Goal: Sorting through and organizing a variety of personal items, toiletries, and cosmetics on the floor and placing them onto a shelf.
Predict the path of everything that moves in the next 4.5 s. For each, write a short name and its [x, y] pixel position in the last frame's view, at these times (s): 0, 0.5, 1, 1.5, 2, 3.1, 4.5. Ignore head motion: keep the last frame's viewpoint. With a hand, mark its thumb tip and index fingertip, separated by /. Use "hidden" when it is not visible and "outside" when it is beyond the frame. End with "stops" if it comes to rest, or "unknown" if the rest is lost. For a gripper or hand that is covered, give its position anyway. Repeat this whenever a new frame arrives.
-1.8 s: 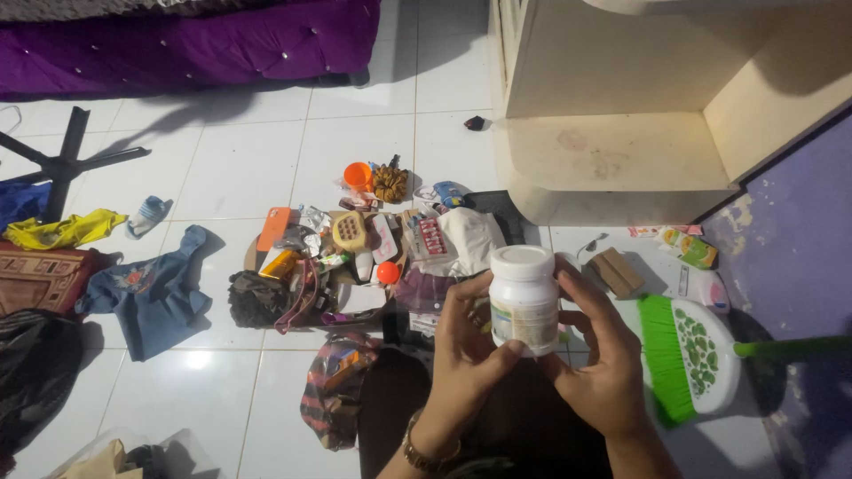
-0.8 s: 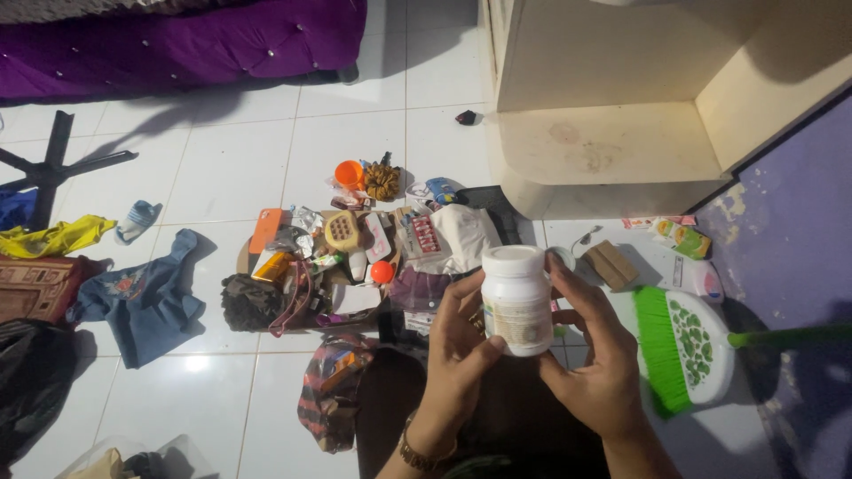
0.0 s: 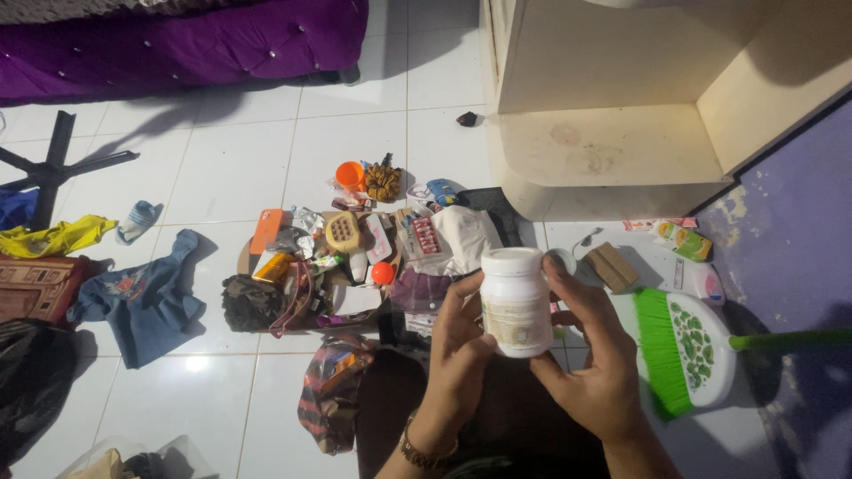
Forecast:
white supplement bottle: [515, 303] [514, 305] [510, 304] [510, 302] [508, 301] [513, 304] [521, 277]
left hand: [492, 343]/[489, 275] [486, 336]/[488, 278] [489, 340]/[485, 278] [510, 341]/[484, 276] [511, 342]/[483, 277] [497, 335]/[489, 275] [532, 319]/[482, 264]
right hand: [522, 339]/[551, 268] [520, 344]/[547, 272] [518, 347]/[544, 273] [520, 342]/[550, 275] [515, 341]/[549, 270] [528, 342]/[554, 265] [534, 320]/[547, 253]

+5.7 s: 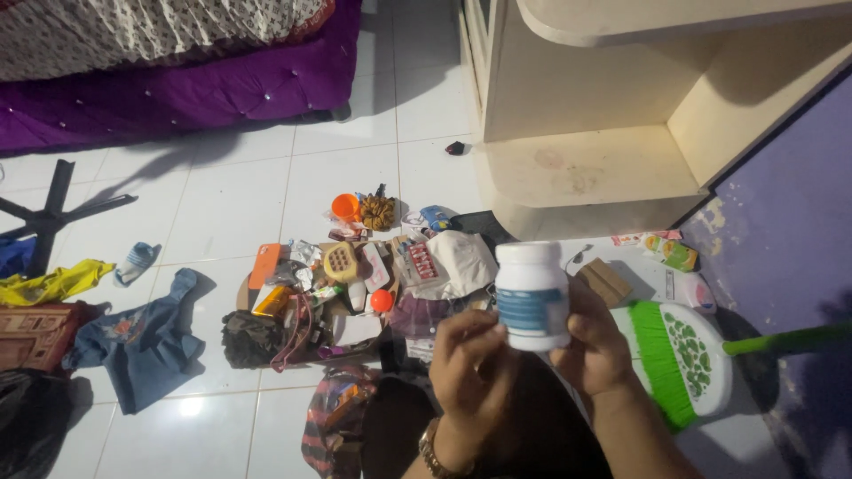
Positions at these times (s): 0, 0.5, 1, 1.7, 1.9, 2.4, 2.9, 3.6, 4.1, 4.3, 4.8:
white supplement bottle: [531, 295] [524, 262] [604, 131] outside outside hidden hidden hidden hidden hidden hidden
folded white cloth: [462, 261] [462, 261] [462, 261] [462, 261] [462, 261] [462, 261] [462, 253] [469, 324] [443, 353] [438, 358] [429, 389]
purple item in clear plastic wrap: [418, 315] [418, 315] [418, 315] [418, 315] [418, 315] [418, 315] [418, 315] [418, 315] [418, 315] [418, 315] [447, 315]
left hand: [512, 343]/[500, 329] [499, 321]/[481, 285] [559, 186]/[565, 167] [619, 41]/[626, 18] [637, 26]/[640, 13] [415, 217]/[419, 215] [409, 304]/[409, 300] [422, 312]/[408, 266] [373, 316]/[414, 311] [389, 342]/[418, 345] [387, 361]/[404, 361]
right hand: [578, 321]/[542, 277] [530, 307]/[535, 248] [583, 178]/[623, 149] outside outside [477, 186]/[476, 172] [453, 271]/[445, 250] [460, 309]/[475, 306] [446, 285]/[438, 295] [452, 296]/[448, 308] [464, 317]/[467, 300]

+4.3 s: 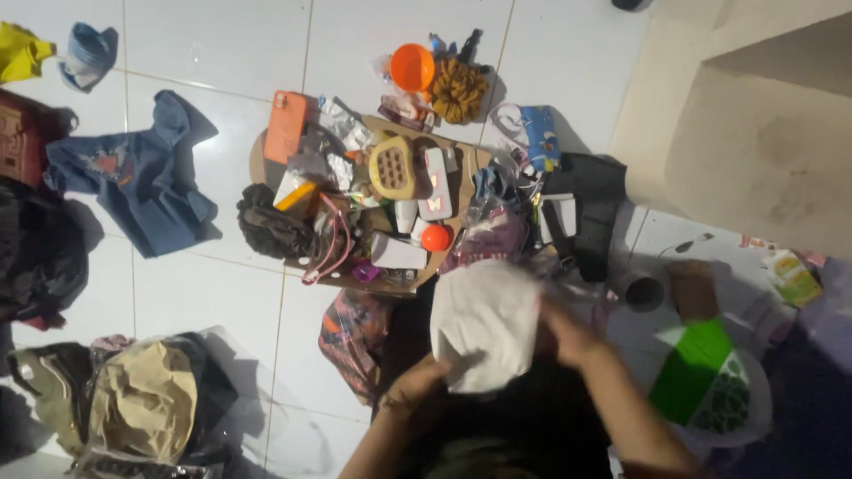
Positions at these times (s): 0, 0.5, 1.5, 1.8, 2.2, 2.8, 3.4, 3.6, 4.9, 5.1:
folded white cloth: [485, 326] [462, 331] [465, 307] [302, 291] [175, 238] stops
purple item in clear plastic wrap: [487, 242] [503, 252] [469, 386] [308, 303] [199, 236] stops
cardboard tray of toiletries: [371, 201] [371, 201] [371, 201] [371, 201] [371, 201] [385, 216] [409, 204] [414, 206] [405, 217] [405, 217]
plaid cloth in plastic bag: [355, 342] [355, 342] [355, 342] [355, 342] [355, 342] [358, 346] [295, 319] stops
clear pouch with pink trim: [333, 238] [333, 238] [333, 238] [333, 238] [333, 238] [333, 238] [333, 238] [333, 238] [376, 254] [407, 261]
left hand: [446, 364]/[474, 351] [436, 363]/[452, 353] [450, 420]/[481, 419] [311, 466]/[326, 433] [288, 375]/[296, 348] [412, 339]/[405, 323] [351, 315]/[328, 283] [344, 295]/[324, 277] [369, 307]/[366, 287] [401, 329]/[392, 309]
right hand: [532, 300]/[519, 301] [524, 269]/[534, 248] outside outside [459, 440]/[450, 424] [445, 296]/[434, 284] [485, 278]/[483, 274] [487, 290]/[488, 287] [393, 308]/[384, 300] [420, 314]/[414, 295]

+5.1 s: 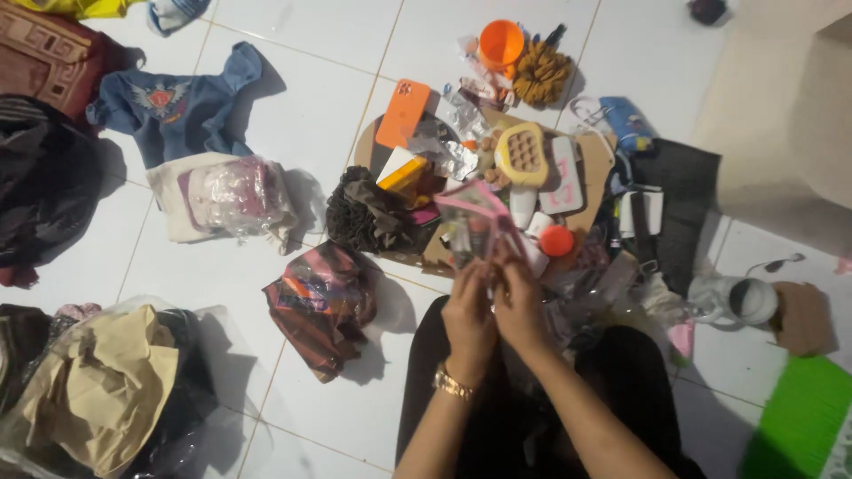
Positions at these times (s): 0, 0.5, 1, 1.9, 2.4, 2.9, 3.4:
clear pouch with pink trim: [479, 229] [552, 280] [566, 321] [582, 377] [574, 374] [611, 386] [609, 383]
small cosmetic tubes: hidden hidden hidden hidden hidden [698, 439] outside
left hand: [487, 287]/[481, 259] [557, 360]/[565, 338] [573, 413]/[587, 392] [579, 409]/[580, 404] [568, 395]/[567, 393] [592, 390]/[590, 367] [588, 387]/[590, 369]
right hand: [499, 282]/[496, 256] [551, 294]/[564, 287] [575, 342]/[578, 307] [578, 378]/[570, 360] [569, 371]/[558, 358] [672, 452]/[667, 416] outside/[778, 474]

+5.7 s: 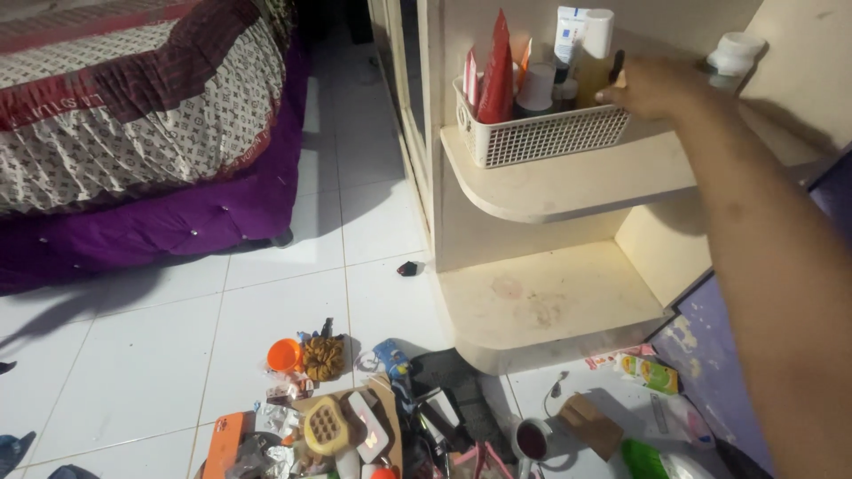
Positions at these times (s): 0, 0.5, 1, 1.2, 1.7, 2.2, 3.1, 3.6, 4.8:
right hand: [602, 98]/[620, 87] [627, 78]/[618, 64] [565, 354]/[562, 333] outside outside outside outside outside outside

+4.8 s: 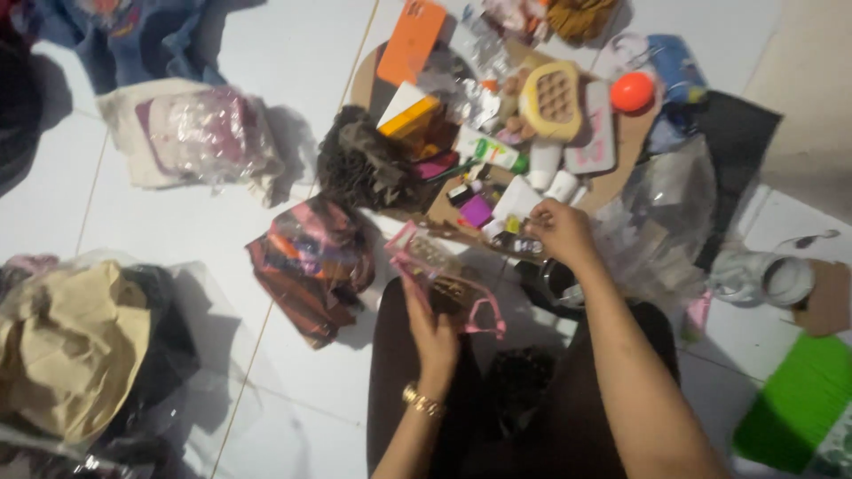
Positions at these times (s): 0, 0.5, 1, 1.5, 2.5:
clear pouch with pink trim: [446, 279] hidden hidden hidden [546, 332]
small yellow packet: [516, 224] [678, 202] hidden hidden hidden
right hand: [530, 227]/[534, 215] [734, 218]/[750, 168] unknown

